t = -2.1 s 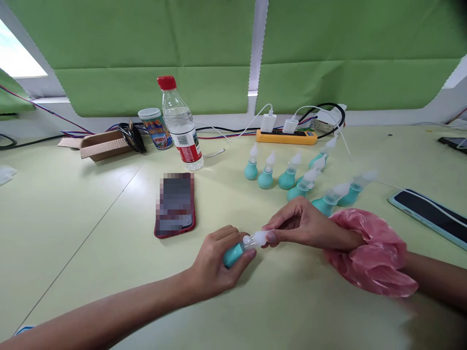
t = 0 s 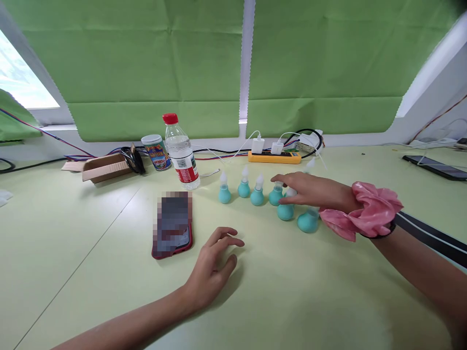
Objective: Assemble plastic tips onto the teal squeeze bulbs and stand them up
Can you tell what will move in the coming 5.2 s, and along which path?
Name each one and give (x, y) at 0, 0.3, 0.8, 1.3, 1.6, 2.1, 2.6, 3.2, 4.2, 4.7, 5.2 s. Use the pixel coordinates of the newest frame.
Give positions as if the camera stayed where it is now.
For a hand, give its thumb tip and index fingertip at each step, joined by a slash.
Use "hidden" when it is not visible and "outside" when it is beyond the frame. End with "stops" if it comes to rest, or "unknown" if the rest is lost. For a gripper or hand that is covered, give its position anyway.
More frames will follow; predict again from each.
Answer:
teal squeeze bulb: (276, 196) (273, 204) (224, 258) (222, 259) (219, 253) (222, 264) (222, 259) (222, 263) (215, 252) stops
teal squeeze bulb: (285, 211) (288, 214) (242, 277) (233, 288) (231, 283) (235, 292) (234, 288) (234, 291) (235, 271) stops
white plastic tip: hidden hidden (239, 232) (239, 229) (234, 224) (244, 242) (240, 234) (250, 213) (250, 220) (251, 224) (251, 224)
white plastic tip: hidden hidden (248, 241) (252, 239) (251, 233) (251, 213) (247, 219) (241, 228) stops
clear plastic connector tube: hidden hidden hidden (246, 257) (245, 249) (249, 260) (247, 255) (248, 258) (238, 239) stops
clear plastic connector tube: hidden hidden (232, 243) (231, 242) (228, 237) (234, 253) (232, 246) (234, 251) (223, 237) stops
left hand: (231, 257)/(246, 250) (234, 256)/(246, 248) (249, 272)/(244, 265) (248, 273)/(239, 269) (246, 268)/(242, 260) (247, 278)/(241, 270) (246, 272)/(241, 264) (246, 275)/(243, 270) (240, 255)/(232, 262) (239, 255)/(227, 262) (239, 254)/(232, 259)
right hand: (279, 198)/(271, 183) (280, 200)/(274, 202) (230, 251)/(225, 230) (236, 237)/(247, 242) (234, 231)/(251, 245) (236, 214)/(246, 217) (243, 209)/(248, 222) (244, 198)/(260, 218) (247, 245)/(242, 236) (246, 247)/(241, 248) (244, 247)/(245, 247)

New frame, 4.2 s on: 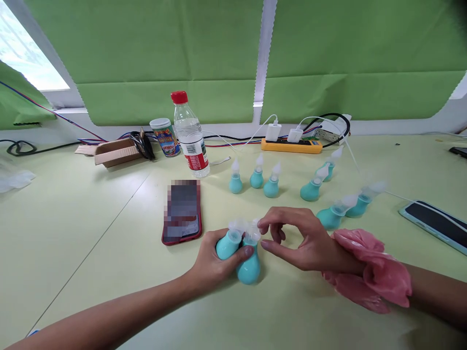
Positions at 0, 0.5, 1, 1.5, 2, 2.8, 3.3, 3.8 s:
left hand: (255, 252)/(244, 257) (254, 252)/(240, 257) (253, 251)/(244, 254) (254, 253)/(241, 259) (251, 249)/(239, 254) (253, 248)/(240, 254) (248, 241)/(237, 245) (253, 250)/(241, 248)
right hand: (264, 243)/(259, 233) (262, 244)/(257, 245) (259, 244)/(261, 243) (262, 246)/(260, 244) (262, 238)/(259, 240) (262, 240)/(259, 243) (270, 224)/(272, 229) unknown

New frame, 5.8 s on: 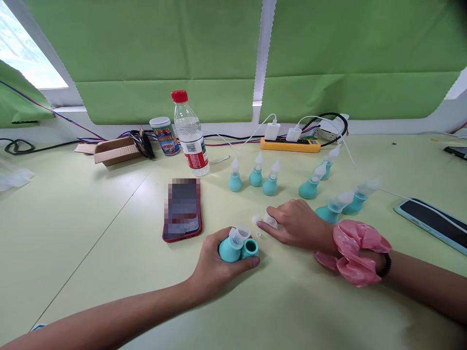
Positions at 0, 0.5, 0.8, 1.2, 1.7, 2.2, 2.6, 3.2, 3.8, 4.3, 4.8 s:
teal squeeze bulb: (229, 251) (252, 292) (249, 281) (251, 289) (224, 202) (244, 189) (242, 193) (236, 197) stops
teal squeeze bulb: (250, 251) hidden hidden hidden (239, 201) (257, 197) stops
clear plastic connector tube: (238, 237) (283, 297) (276, 278) (271, 277) (293, 233) (330, 227) (321, 221) (276, 235) (262, 239) (261, 234) (263, 235)
left hand: (260, 260)/(249, 247) (265, 296)/(266, 285) (256, 281)/(262, 274) (256, 293)/(269, 288) (248, 209)/(241, 197) (262, 194)/(251, 193) (247, 193)/(246, 190) (255, 229)/(265, 215) (259, 235)/(263, 236) (255, 236)/(257, 238) (258, 236)/(259, 236)
right hand: (260, 222)/(278, 224) (266, 313)/(272, 291) (259, 286)/(280, 285) (260, 262)/(288, 278) (277, 212)/(300, 230) (309, 199)/(334, 225) (303, 196)/(331, 220) (261, 243)/(281, 244) (255, 250)/(260, 248) (256, 242)/(251, 233) (259, 242)/(251, 232)

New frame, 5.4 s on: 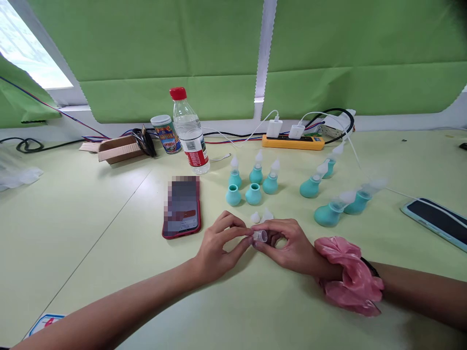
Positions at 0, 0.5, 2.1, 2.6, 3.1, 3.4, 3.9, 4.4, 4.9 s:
teal squeeze bulb: (327, 215) (327, 215) (327, 215) (328, 248) (331, 307) (304, 274) (292, 298) (262, 272) (281, 260)
white plastic tip: (347, 197) (347, 197) (347, 197) (352, 222) (362, 270) (336, 265) (298, 258) (246, 233) (250, 225)
clear plastic connector tube: (260, 236) (264, 243) (283, 212) stops
clear plastic connector tube: (337, 205) (337, 205) hidden hidden (344, 284) (313, 272) (278, 258) (253, 248) (260, 238)
left hand: (251, 239)/(257, 236) (251, 238)/(254, 245) (254, 250)/(265, 243) (246, 237)/(256, 234) (240, 229)/(250, 226) (244, 236)/(254, 228) (289, 314)/(294, 297) (271, 279)/(246, 268) (258, 249)/(255, 242)
right hand: (255, 243)/(249, 233) (262, 246)/(258, 244) (324, 203)/(316, 185) unknown

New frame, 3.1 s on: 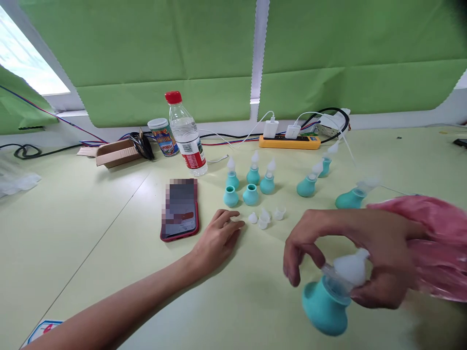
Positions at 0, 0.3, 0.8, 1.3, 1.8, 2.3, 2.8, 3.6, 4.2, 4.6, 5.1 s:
teal squeeze bulb: (325, 305) (300, 273) (287, 296) (258, 272) (274, 259) (272, 267) (270, 266) (273, 268) (277, 258) (274, 261) (274, 257)
white plastic tip: (352, 267) (326, 263) (289, 256) (242, 233) (245, 225) (250, 224) (250, 223) (261, 217) (250, 224) (242, 247) (241, 241)
clear plastic connector tube: (336, 282) (304, 270) (270, 257) (249, 248) (254, 238) (256, 238) (256, 236) (263, 232) (259, 237) (253, 252) (252, 248)
left hand: (237, 230)/(247, 227) (240, 237)/(250, 228) (285, 313)/(290, 296) (267, 279)/(243, 269) (254, 250)/(251, 242) (249, 243)/(252, 241) (243, 240)/(247, 242) (243, 244)/(246, 249) (233, 222)/(238, 224) (242, 233)/(234, 262) (239, 224)/(233, 262)
right hand: (343, 294)/(331, 283) (262, 224)/(268, 221) (289, 279)/(285, 261) (253, 257)/(243, 254) (259, 248)/(263, 240) (258, 250)/(257, 247) (255, 248)/(259, 245) (264, 241)/(267, 239) (261, 245)/(254, 240) (257, 263)/(249, 253) (256, 258)/(248, 247)

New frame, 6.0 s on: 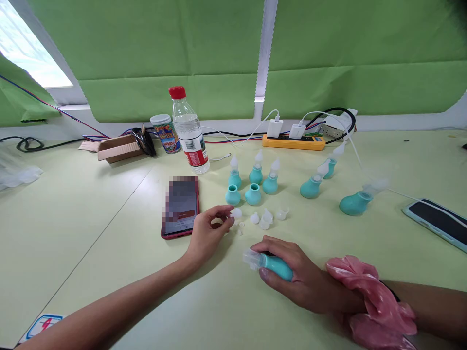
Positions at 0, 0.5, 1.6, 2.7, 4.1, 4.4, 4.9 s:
teal squeeze bulb: (278, 267) (277, 259) (278, 260) (281, 272) (277, 194) (274, 199) (274, 200)
white plastic tip: (236, 213) (250, 224) stops
clear plastic connector tube: (253, 260) (255, 246) (250, 261) (250, 253) (256, 243) stops
left hand: (235, 218)/(235, 210) (253, 254)/(262, 233) (260, 266)/(250, 255) (260, 259)/(251, 248) (252, 250)/(263, 233) stops
right hand: (262, 272)/(252, 257) (259, 250)/(258, 241) (260, 266)/(258, 245) (272, 281)/(266, 275) (279, 192)/(278, 187) (275, 196)/(276, 194) (273, 196)/(267, 173)

